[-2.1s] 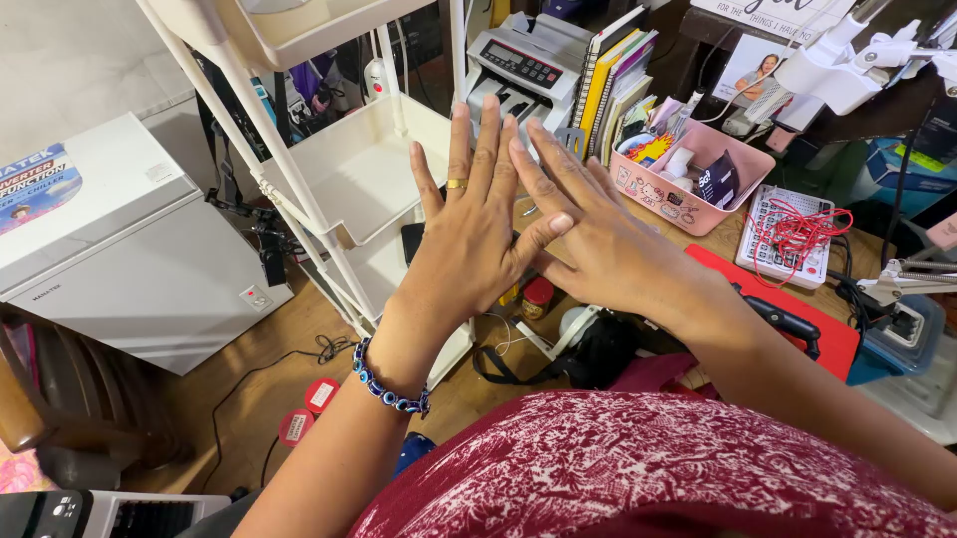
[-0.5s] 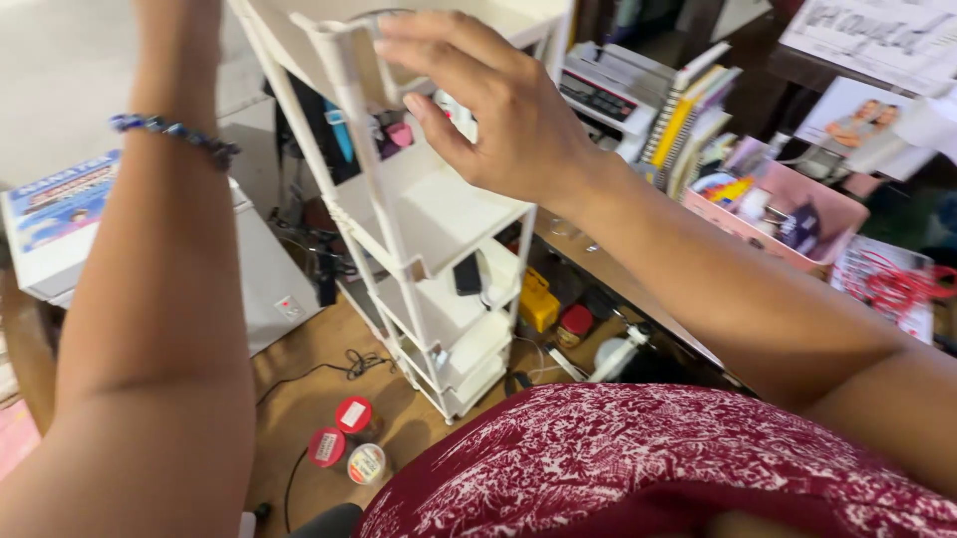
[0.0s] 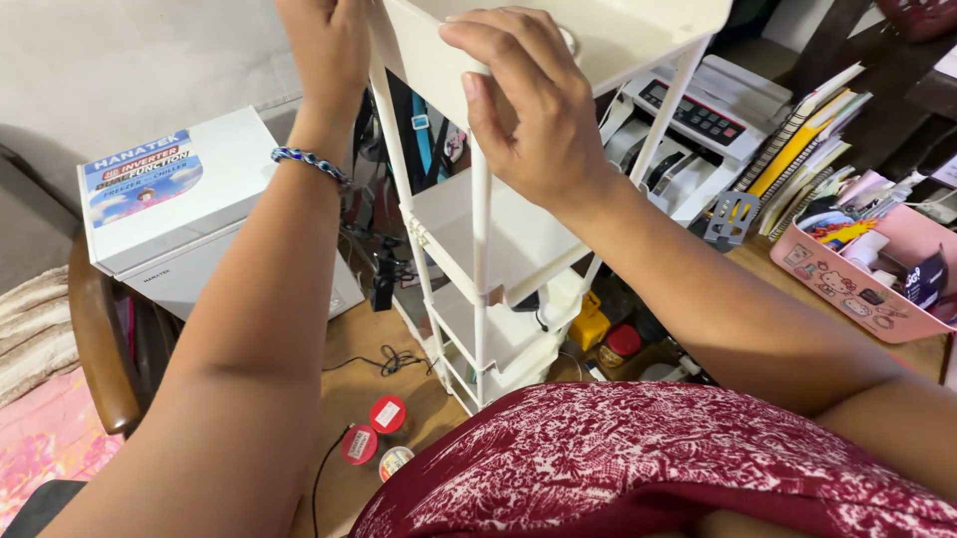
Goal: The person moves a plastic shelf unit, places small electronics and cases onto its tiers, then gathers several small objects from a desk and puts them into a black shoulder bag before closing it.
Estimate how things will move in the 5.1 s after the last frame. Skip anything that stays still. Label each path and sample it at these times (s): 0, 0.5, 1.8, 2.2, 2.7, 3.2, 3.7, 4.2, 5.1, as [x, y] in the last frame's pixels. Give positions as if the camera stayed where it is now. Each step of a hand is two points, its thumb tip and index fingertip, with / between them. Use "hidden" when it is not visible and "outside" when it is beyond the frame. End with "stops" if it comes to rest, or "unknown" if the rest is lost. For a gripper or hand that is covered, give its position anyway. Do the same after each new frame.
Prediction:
cream plastic tiered shelf unit: [501, 232] [496, 218] [515, 233] [514, 230] [517, 222] [490, 206] stops
large roll of masking tape: [562, 40] [562, 40] [573, 19] [584, 26] [479, 23] hidden hidden hidden hidden
left hand: outside/[357, 4] outside [433, 239]/[397, 203] [442, 241]/[403, 209] [446, 231]/[394, 220] [394, 230]/[361, 215] [630, 302]/[645, 279] [670, 232]/[661, 210] [823, 397]/[870, 387]
right hand: [471, 72]/[458, 37] [473, 71]/[468, 27] [609, 29]/[637, 14] [612, 29]/[632, 27] [513, 57]/[501, 37] unknown

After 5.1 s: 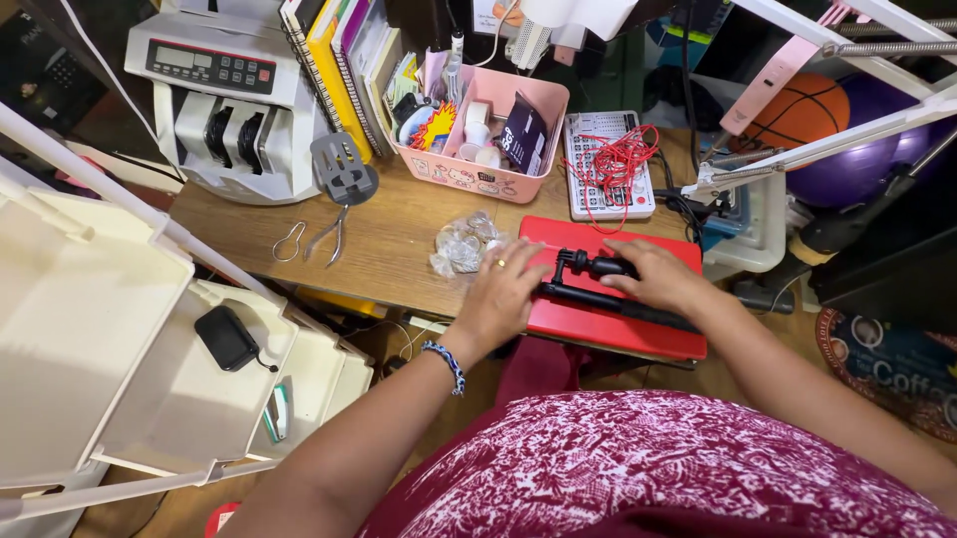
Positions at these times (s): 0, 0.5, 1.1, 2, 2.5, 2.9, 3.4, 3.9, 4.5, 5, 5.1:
black jointed camera mount: [595, 266] [604, 254] [334, 369] [79, 301] [96, 289] [32, 317] stops
black selfie stick: [621, 306] [621, 306] [621, 306] [600, 287] [567, 258] [335, 276] [34, 351] [83, 341] [100, 341] [117, 366] [132, 359]
left hand: [524, 293]/[544, 265] [559, 291]/[570, 222] [366, 379]/[344, 357] [127, 307]/[86, 293] [119, 312]/[96, 288] [80, 319]/[14, 278] [107, 378]/[61, 334] [120, 360]/[90, 354] [114, 364]/[74, 359] [169, 371]/[155, 350] [166, 367]/[148, 347]
right hand: [604, 286]/[605, 246] [587, 246]/[579, 250] [382, 258]/[368, 281] [620, 302]/[620, 275] [583, 274]/[581, 247] [375, 286]/[349, 255] [123, 317]/[93, 320] [236, 332]/[168, 311] [432, 307]/[415, 291] [434, 290]/[422, 276] [440, 289]/[427, 275]

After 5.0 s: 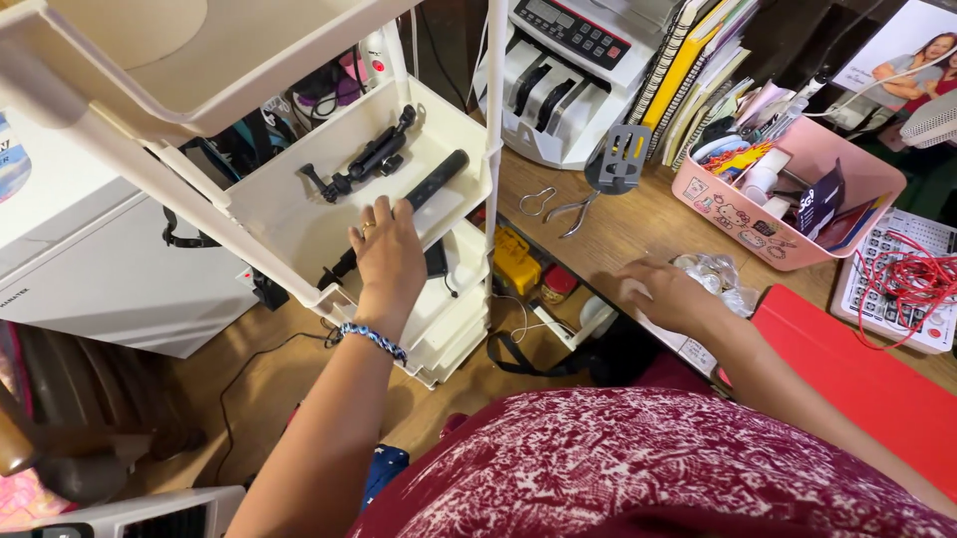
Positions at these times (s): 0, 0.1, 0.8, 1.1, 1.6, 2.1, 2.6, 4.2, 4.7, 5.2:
black selfie stick: [396, 217] [398, 217] [368, 184] [367, 193] [398, 217] stops
small roll of tape: [776, 208] [776, 208] [776, 208] [776, 208] [776, 208] [776, 208] hidden hidden [309, 36] [291, 29]
left hand: [404, 240]/[404, 218] [398, 235]/[395, 212] [375, 191]/[369, 158] [372, 190]/[370, 159] [434, 204]/[444, 158] [626, 264]/[663, 226] [547, 306]/[575, 272] [358, 286]/[383, 262] [338, 267]/[238, 235] [336, 276]/[248, 248]
right hand: [629, 296]/[620, 277] [637, 299]/[627, 279] [647, 306]/[636, 285] [719, 287]/[714, 267] [722, 313]/[730, 292] [820, 253]/[805, 240] [729, 198]/[761, 183] unknown

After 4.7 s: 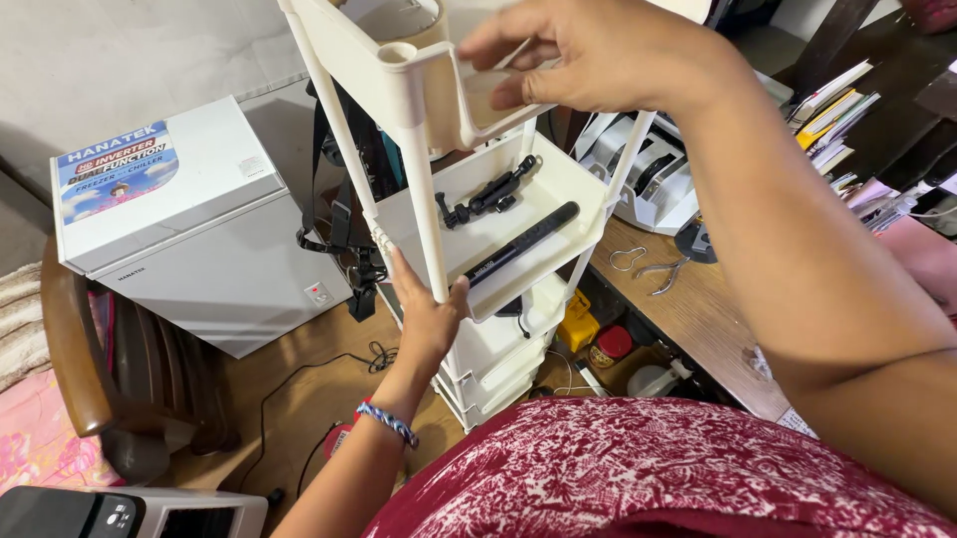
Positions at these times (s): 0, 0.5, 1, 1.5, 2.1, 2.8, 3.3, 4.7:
cream plastic tiered shelf unit: [493, 224] [493, 226] [486, 222] [489, 206] [495, 203] [498, 203] [442, 316] [442, 316]
small roll of tape: [486, 85] [465, 80] [446, 76] hidden hidden hidden hidden hidden
left hand: [462, 277]/[382, 241] [453, 287]/[380, 255] [446, 277]/[367, 262] [441, 259]/[414, 244] [440, 255]/[416, 236] [451, 253]/[422, 233] [500, 319]/[429, 332] [645, 420]/[684, 372]
right hand: [496, 101]/[468, 65] [495, 111]/[478, 80] [676, 41]/[696, 12] [578, 157]/[576, 151] [591, 158]/[591, 155] [600, 160]/[599, 156] [654, 279]/[646, 248] [671, 472]/[697, 436]

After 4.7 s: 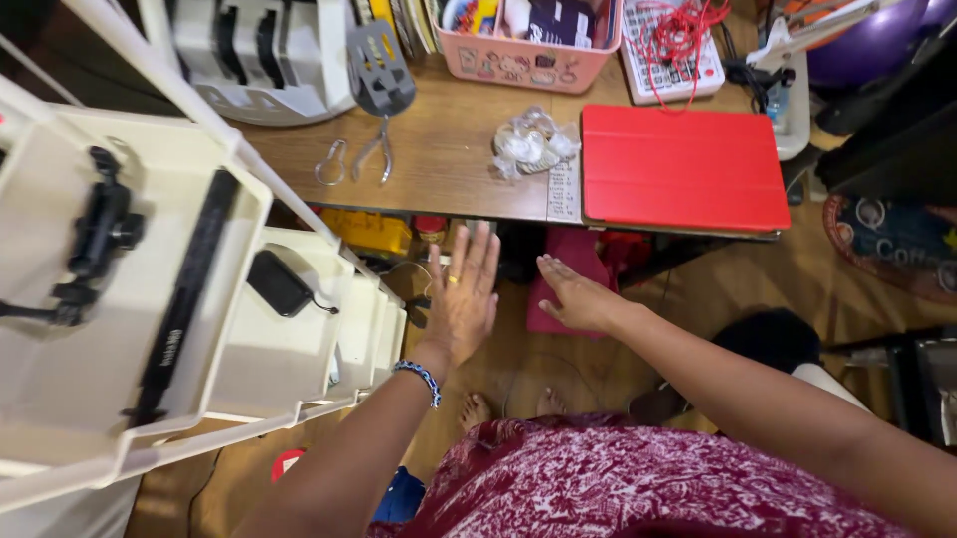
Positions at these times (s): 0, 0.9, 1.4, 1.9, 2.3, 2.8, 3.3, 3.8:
black shoulder bag: [516, 254] [516, 254] [516, 254] [516, 254] [516, 254] [521, 257] [541, 271] [576, 363]
left hand: [493, 296]/[490, 235] [527, 298]/[522, 258] [517, 300]/[515, 263] [513, 291]/[511, 262] [521, 291]/[517, 275] [520, 285]/[517, 274] [541, 263]/[536, 267] [568, 354]/[553, 360]
right hand: [542, 305]/[542, 259] [543, 291]/[539, 258] [538, 294]/[538, 262] [541, 291]/[539, 258] [546, 298]/[546, 267] [548, 302]/[548, 273] [551, 289]/[557, 272] [584, 352]/[568, 304]

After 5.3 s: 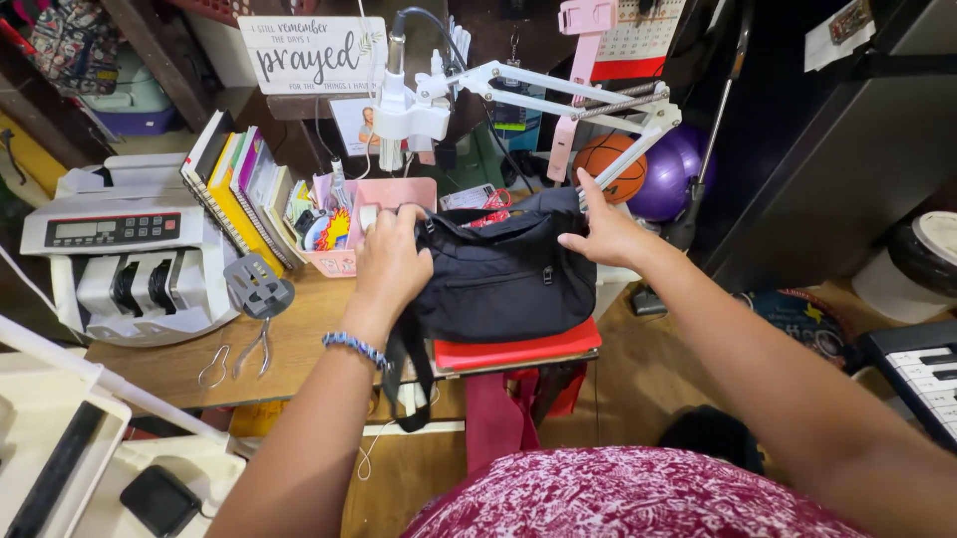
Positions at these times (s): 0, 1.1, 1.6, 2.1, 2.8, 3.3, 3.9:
black shoulder bag: [501, 276] [530, 270] [518, 264] [525, 266] [494, 259] [466, 247] [467, 241]
left hand: [423, 252]/[419, 213] [523, 295]/[525, 283] [492, 282]/[495, 268] [528, 278]/[534, 279] [521, 347]/[495, 353] [346, 339]/[348, 306] [407, 322]/[405, 316]
right hand: [562, 240]/[581, 169] [642, 186]/[651, 177] [541, 288]/[541, 277] [586, 316]/[549, 239] [557, 284]/[528, 260] [533, 278]/[497, 256] [533, 269]/[512, 245]

